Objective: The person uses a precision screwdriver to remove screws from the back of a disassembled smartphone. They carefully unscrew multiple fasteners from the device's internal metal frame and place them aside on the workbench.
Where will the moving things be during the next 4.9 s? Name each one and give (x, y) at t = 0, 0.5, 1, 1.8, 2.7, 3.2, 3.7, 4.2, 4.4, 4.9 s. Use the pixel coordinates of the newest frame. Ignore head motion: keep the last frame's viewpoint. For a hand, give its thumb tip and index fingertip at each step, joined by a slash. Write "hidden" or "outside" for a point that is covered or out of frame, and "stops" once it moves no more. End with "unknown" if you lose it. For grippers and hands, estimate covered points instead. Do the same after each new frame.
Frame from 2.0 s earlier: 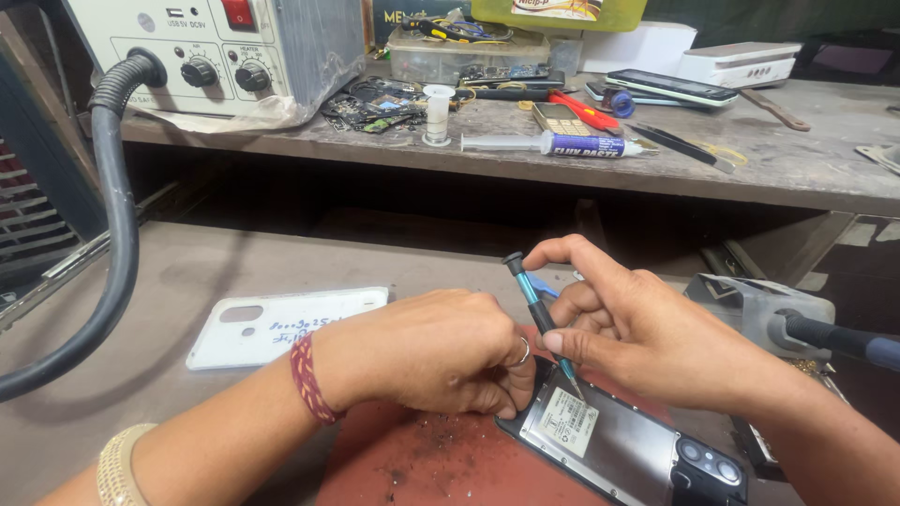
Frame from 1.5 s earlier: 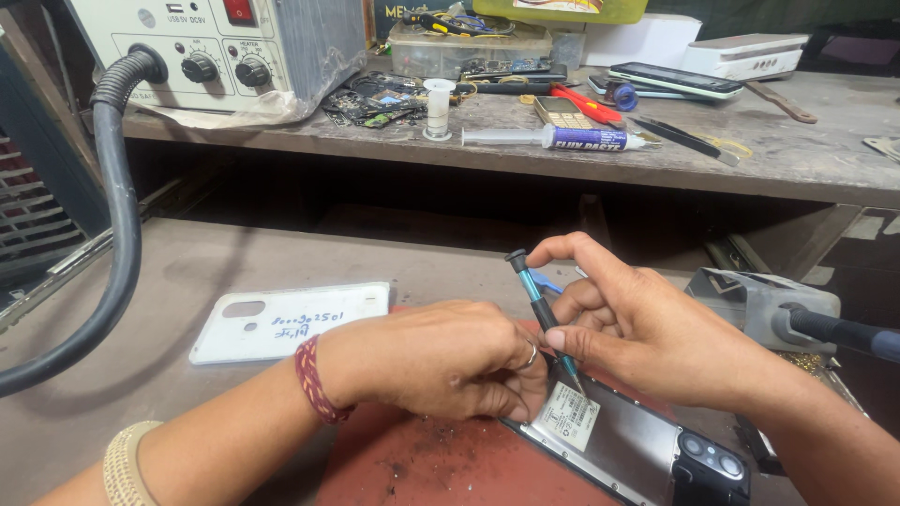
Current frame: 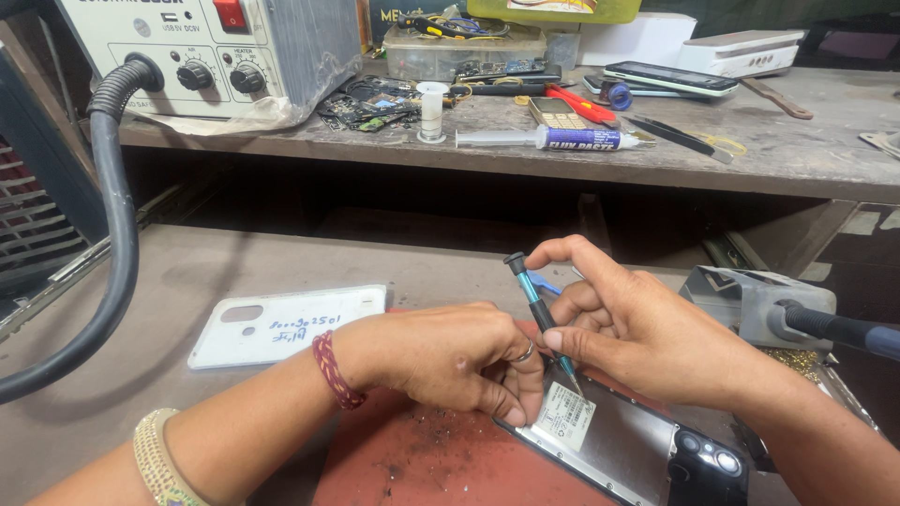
blue and black precision screwdriver: (546, 320) (547, 321) (545, 321) (546, 321) (510, 316) (517, 309) (539, 294) (547, 296) (551, 296) (558, 295)
left hand: (515, 426)/(521, 419) (512, 418)/(519, 413) (513, 421)/(517, 410) (514, 421)/(511, 408) (406, 399)/(414, 392) (415, 402)/(415, 395) (506, 358)/(520, 347) (523, 351)/(530, 341) (524, 355)/(538, 354) (526, 350)/(549, 346)
right hand: (539, 339)/(522, 267) (545, 341)/(523, 267) (540, 341)/(523, 270) (543, 342)/(519, 268) (507, 338)/(489, 261) (519, 327)/(495, 251) (539, 315)/(515, 242) (551, 313)/(530, 249) (556, 313)/(535, 249) (564, 311)/(544, 246)

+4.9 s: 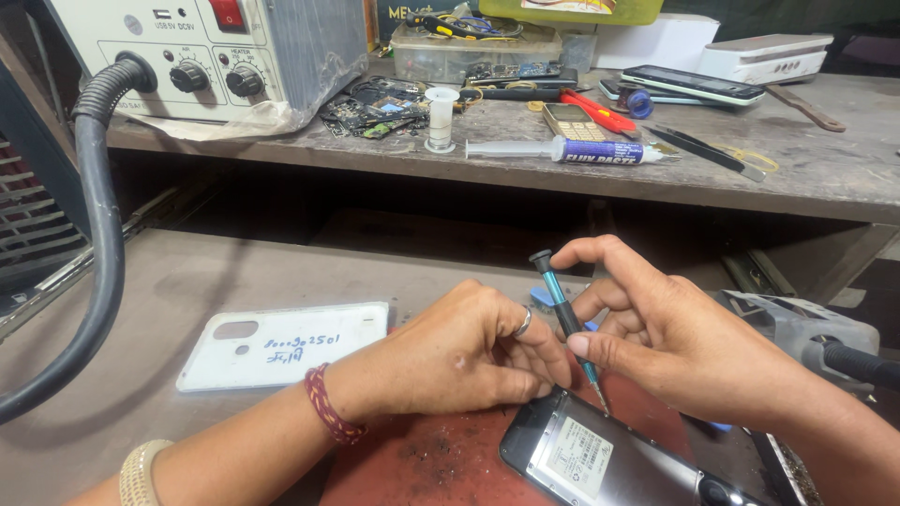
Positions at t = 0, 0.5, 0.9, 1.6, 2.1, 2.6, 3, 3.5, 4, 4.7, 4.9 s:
blue and black precision screwdriver: (571, 326) (591, 324) (600, 321) stops
left hand: (536, 387)/(561, 384) (559, 379)/(568, 376) (557, 391)/(576, 384) (567, 393)/(571, 389) (556, 396)/(572, 396) (556, 390)/(568, 391) (551, 385)/(573, 383) (545, 380)/(564, 379) (540, 391)/(556, 387) (554, 389)/(564, 383) (557, 392)/(564, 386)
right hand: (577, 344)/(557, 273) (595, 343)/(568, 268) (589, 332)/(575, 265) (596, 333)/(592, 272) (602, 337)/(588, 274) (598, 335)/(588, 268) stops

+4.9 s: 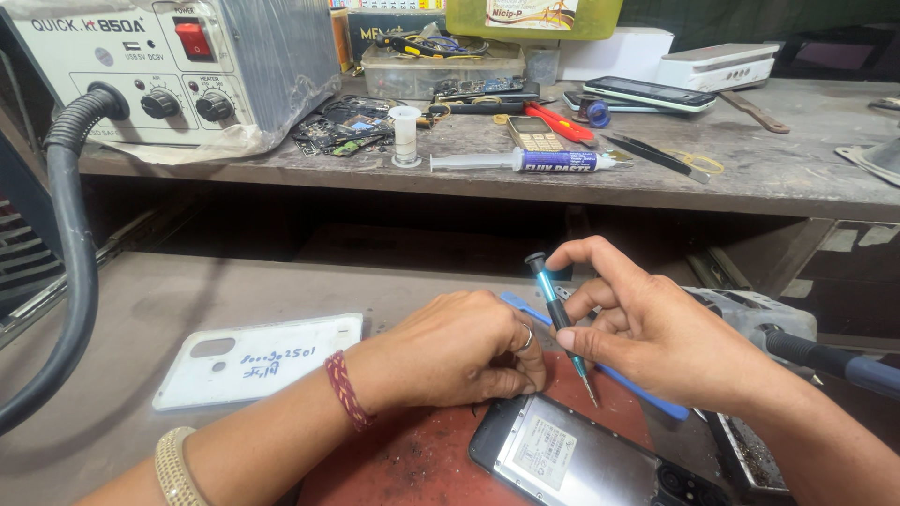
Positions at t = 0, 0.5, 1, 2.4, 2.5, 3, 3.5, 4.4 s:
blue and black precision screwdriver: (562, 323) (565, 321) (562, 327) (551, 335) (550, 335) (552, 341) (564, 364) (563, 359)
left hand: (525, 392)/(532, 385) (515, 388)/(523, 395) (525, 397)/(532, 399) (512, 392)/(534, 387) (514, 391)/(531, 392) (506, 393)/(525, 394) (517, 400)/(532, 389) (515, 394)/(533, 386)
right hand: (558, 339)/(548, 272) (562, 335)/(549, 270) (557, 344)/(546, 277) (545, 351)/(537, 350) (544, 351)/(533, 352) (543, 357)/(535, 353) (546, 393)/(551, 378) (544, 390)/(553, 378)

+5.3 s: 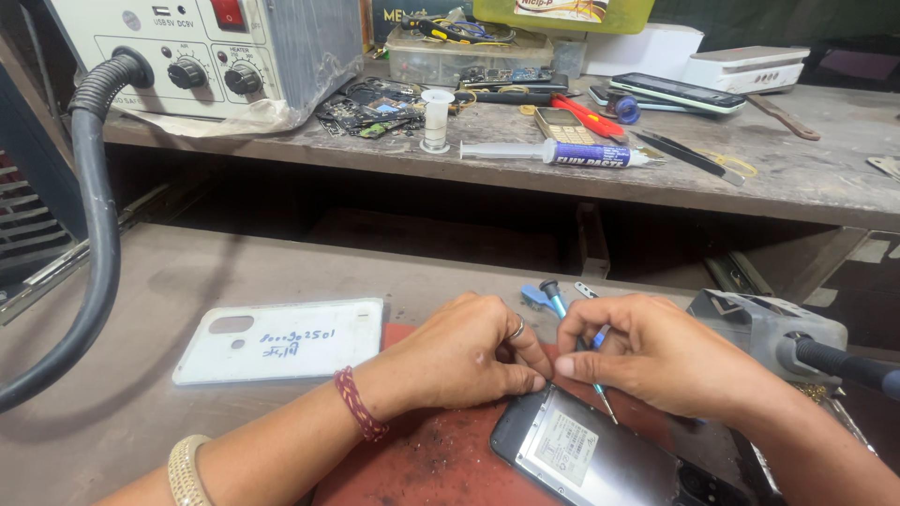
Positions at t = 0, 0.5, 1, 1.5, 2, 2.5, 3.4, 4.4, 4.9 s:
blue and black precision screwdriver: (581, 349) (571, 318) (565, 320) (563, 322) (566, 325) (566, 332) (579, 328) (580, 334) (569, 339)
left hand: (536, 386)/(545, 375) (531, 393)/(543, 383) (531, 390)/(541, 380) (531, 390)/(542, 379) (530, 392)/(542, 382) (526, 388)/(540, 379) (543, 333)/(554, 317) (599, 308)/(617, 277) (607, 329)/(613, 278)
right hand: (558, 365)/(577, 376) (571, 332)/(574, 250) (566, 341)/(560, 313) (559, 342)/(563, 323) (562, 345)/(549, 310) (560, 353)/(548, 305) (542, 334)/(563, 335) (582, 349)/(569, 339) (569, 361)/(589, 368)

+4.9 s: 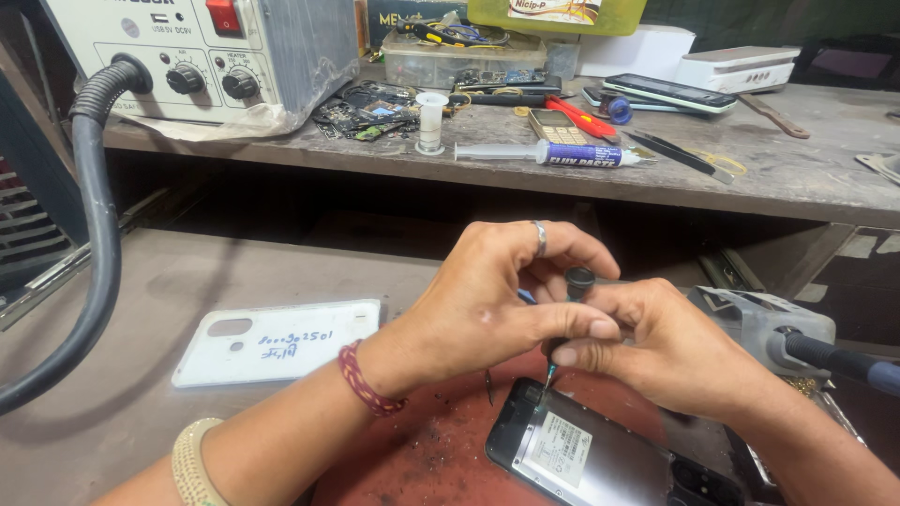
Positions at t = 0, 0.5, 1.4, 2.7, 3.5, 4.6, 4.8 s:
left hand: (599, 324)/(605, 273) (594, 320)/(635, 295) (594, 321)/(608, 271) (593, 325)/(618, 263) (594, 312)/(602, 273) (556, 321)/(620, 310) (595, 329)/(603, 289)
right hand: (564, 357)/(583, 363) (569, 357)/(541, 314) (572, 355)/(569, 341) (565, 353)/(552, 346) (573, 351)/(560, 323) (571, 364)/(557, 344) (565, 368)/(573, 348)

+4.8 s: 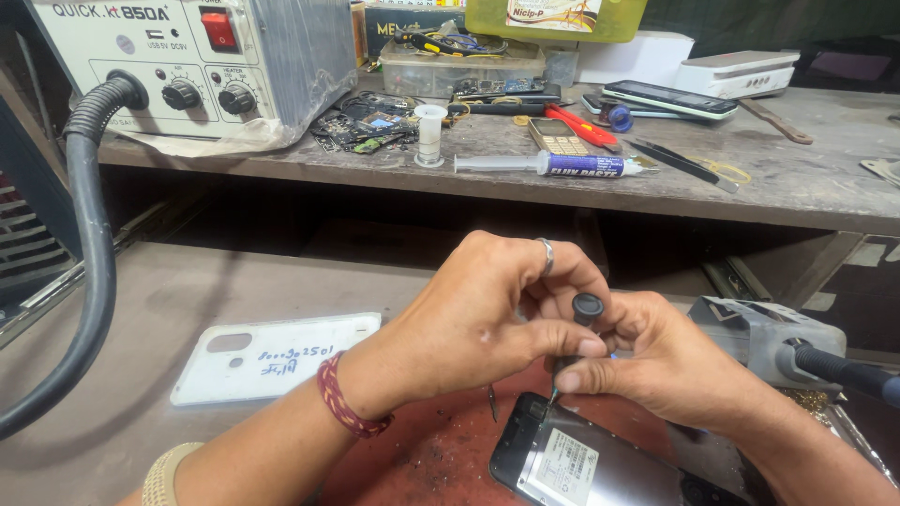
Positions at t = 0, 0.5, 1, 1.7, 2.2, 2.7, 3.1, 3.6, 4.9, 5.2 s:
blue and black precision screwdriver: (568, 354) (571, 350) (566, 358) (568, 358) (563, 355) (561, 356) (568, 354) (571, 349) (588, 358) (588, 332)
left hand: (592, 348)/(599, 307) (592, 348)/(622, 301) (547, 333)/(619, 318) (576, 330)/(632, 320) (569, 326)/(630, 323) (592, 334)/(613, 309) (595, 339)/(609, 292) (575, 322)/(628, 288) (580, 343)/(637, 311) (555, 321)/(593, 262)
right hand: (563, 385)/(571, 364) (570, 371)/(551, 342) (570, 377)/(545, 354) (572, 370)/(547, 349) (574, 373)/(550, 356) (568, 370)/(546, 343) (573, 369)/(555, 361) (568, 360)/(553, 347) (581, 383)/(553, 296) (587, 354)/(565, 348)

